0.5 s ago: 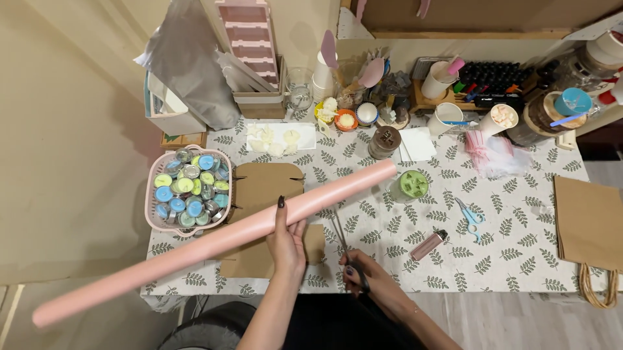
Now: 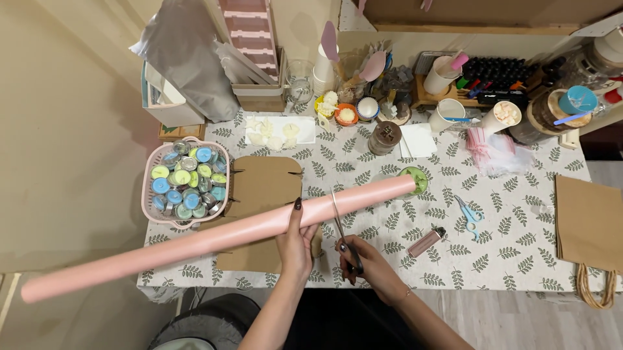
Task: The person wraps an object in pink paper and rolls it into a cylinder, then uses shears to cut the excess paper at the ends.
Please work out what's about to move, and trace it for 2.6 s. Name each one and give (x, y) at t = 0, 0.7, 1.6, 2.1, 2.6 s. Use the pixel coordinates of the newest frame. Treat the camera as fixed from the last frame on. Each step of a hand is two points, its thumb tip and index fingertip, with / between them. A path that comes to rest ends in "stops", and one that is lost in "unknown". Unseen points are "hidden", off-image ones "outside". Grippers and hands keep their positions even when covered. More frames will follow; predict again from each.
long pink paper roll: (220, 238) (228, 242) (222, 245) (200, 240) (133, 131)
black-handled shears: (345, 241) (339, 248) (335, 247) (334, 233) (356, 239)
left hand: (297, 208)/(302, 204) (294, 216)/(299, 211) (294, 218)/(297, 215) (299, 210)/(302, 209) (244, 237)/(222, 232)
right hand: (342, 246)/(338, 250) (331, 253)/(330, 258) (326, 246)/(323, 258) (327, 235)/(327, 247) (361, 264)/(367, 241)

